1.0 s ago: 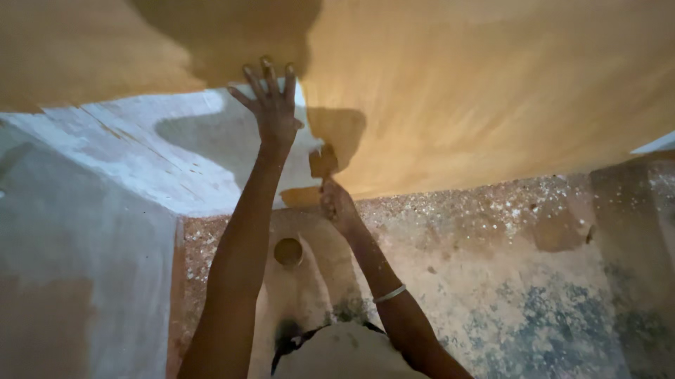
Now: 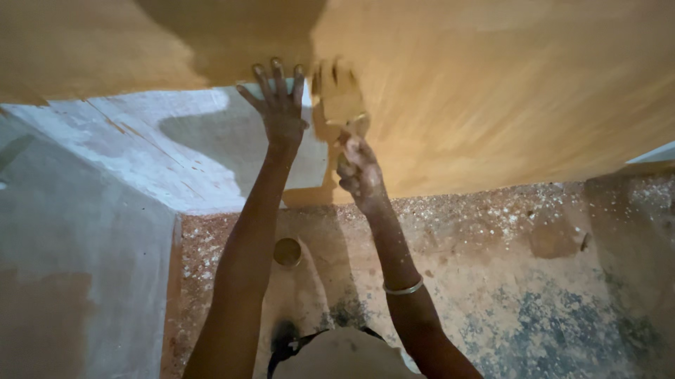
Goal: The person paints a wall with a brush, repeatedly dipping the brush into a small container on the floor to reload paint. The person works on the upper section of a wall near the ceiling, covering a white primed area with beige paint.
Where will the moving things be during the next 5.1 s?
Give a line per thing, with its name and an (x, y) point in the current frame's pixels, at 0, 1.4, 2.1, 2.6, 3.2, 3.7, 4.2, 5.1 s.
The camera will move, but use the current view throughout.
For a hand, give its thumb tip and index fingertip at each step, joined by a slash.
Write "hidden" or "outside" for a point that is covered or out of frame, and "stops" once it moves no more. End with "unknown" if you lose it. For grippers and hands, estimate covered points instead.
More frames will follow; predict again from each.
wide paint brush: (342, 103) (330, 141) (330, 161) (329, 158) (338, 115) (333, 128) (331, 157) (341, 164)
right hand: (353, 147)/(338, 143) (345, 166)/(332, 168) (342, 180)/(330, 182) (338, 186)/(330, 189) (352, 157)/(344, 155) (348, 155)/(337, 155) (344, 175)/(333, 182) (343, 185)/(335, 184)

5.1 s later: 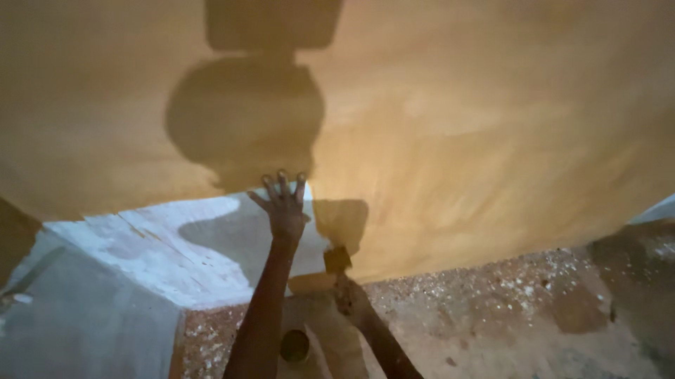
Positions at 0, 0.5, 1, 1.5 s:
wide paint brush: (337, 261) (325, 236) (334, 217) (332, 268)
right hand: (340, 282)/(333, 281) (336, 266)/(330, 270) (349, 254)/(341, 251) (341, 287)/(332, 291)

